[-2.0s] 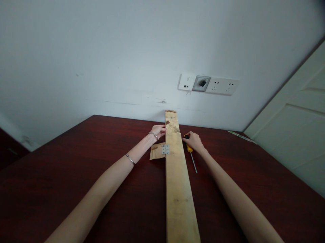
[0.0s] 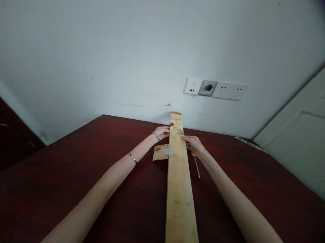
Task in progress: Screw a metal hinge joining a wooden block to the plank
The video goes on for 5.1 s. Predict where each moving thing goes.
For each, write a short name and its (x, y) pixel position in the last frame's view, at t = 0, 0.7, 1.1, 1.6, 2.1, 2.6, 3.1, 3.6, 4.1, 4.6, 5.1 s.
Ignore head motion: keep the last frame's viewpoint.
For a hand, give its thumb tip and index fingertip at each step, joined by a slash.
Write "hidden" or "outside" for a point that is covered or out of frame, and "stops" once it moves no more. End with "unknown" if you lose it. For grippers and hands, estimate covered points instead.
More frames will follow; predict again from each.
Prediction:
small wooden block with metal hinge: (160, 153) (160, 153) (161, 153) (160, 146) (178, 147) (181, 154) (181, 154) (160, 146) (160, 152) (159, 153) (227, 167)
left hand: (175, 131)/(175, 128) (153, 164)/(158, 145) (157, 164)/(159, 149) (155, 151)/(164, 137) (180, 157)/(187, 135) (182, 162)/(191, 136) (181, 161)/(193, 138) (157, 153)/(170, 129) (153, 161)/(163, 139) (154, 167)/(164, 142) (164, 126)/(181, 121)

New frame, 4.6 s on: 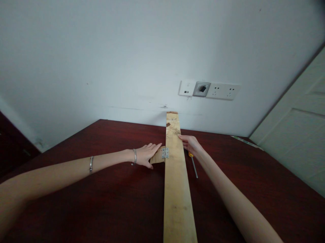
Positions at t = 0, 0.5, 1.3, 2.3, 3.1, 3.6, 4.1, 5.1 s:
long wooden plank: (175, 175) (175, 174) hidden (207, 178) (287, 174) (279, 177) (275, 178) (265, 176)
small wooden block with metal hinge: (157, 156) (226, 168) stops
left hand: (152, 170)/(161, 144) (161, 128)/(178, 123) unknown
right hand: (178, 137)/(177, 136) (178, 137)/(176, 137) (182, 146)/(184, 142) (197, 227)/(205, 195) (294, 240)/(292, 214) (288, 240)/(289, 217) (287, 240)/(289, 218) (278, 235)/(288, 213)

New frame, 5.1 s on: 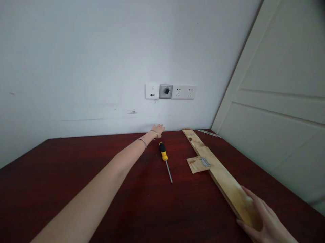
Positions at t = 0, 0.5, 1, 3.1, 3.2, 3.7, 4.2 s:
yellow and black screwdriver: (165, 157) (165, 157) (165, 157) hidden (187, 145) (188, 142) (188, 142)
long wooden plank: (219, 173) (202, 174) stops
left hand: (160, 136)/(165, 129) (134, 141)/(136, 134) (132, 145)/(130, 140) stops
right hand: (239, 214)/(242, 190) (221, 194)/(222, 172) (170, 155)/(172, 154) unknown

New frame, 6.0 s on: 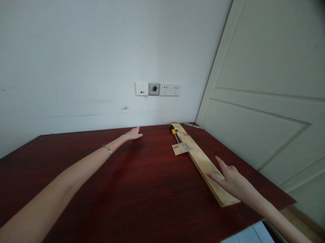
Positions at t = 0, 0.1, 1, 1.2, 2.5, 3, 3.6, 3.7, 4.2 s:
long wooden plank: (198, 157) (198, 157) (198, 156) (199, 157) (138, 172) (139, 171) stops
small wooden block with metal hinge: (179, 148) (179, 148) (182, 147) (182, 148) (121, 160) (123, 160) stops
left hand: (142, 135)/(141, 128) (156, 138)/(154, 129) (181, 155)/(182, 138) (180, 155)/(182, 136) (115, 170)/(125, 148) (116, 171)/(127, 149) (118, 170)/(129, 153) stops
right hand: (210, 174)/(213, 158) (207, 175)/(215, 159) (206, 174)/(212, 160) (207, 174)/(213, 162) (136, 197)/(148, 179) stops

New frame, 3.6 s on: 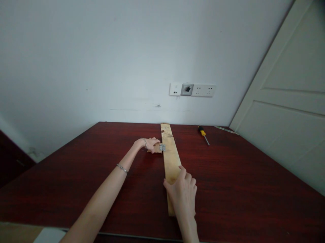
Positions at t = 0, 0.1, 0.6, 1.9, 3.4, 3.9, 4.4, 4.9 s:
yellow and black screwdriver: (204, 134) (204, 134) (204, 134) (204, 135) (183, 114) (171, 122) (167, 126) (167, 127)
right hand: (170, 178)/(180, 169) (171, 178)/(180, 168) (171, 177)/(181, 168) (201, 130)/(206, 129) (182, 111)/(182, 113) (168, 120)/(170, 119) (166, 125)/(167, 124) (165, 126)/(166, 124)

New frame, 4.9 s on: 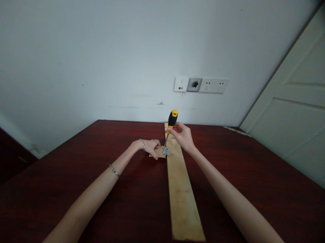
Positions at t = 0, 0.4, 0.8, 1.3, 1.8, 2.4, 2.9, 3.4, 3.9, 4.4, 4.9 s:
right hand: (168, 129)/(169, 125) (168, 129)/(169, 126) (168, 129)/(168, 125) (169, 129)/(169, 126) (168, 129)/(174, 114) (168, 126)/(177, 109) (167, 125)/(168, 111) (169, 122)/(172, 110) (168, 123)/(170, 110) (169, 123)/(169, 108) (171, 123)/(170, 109)

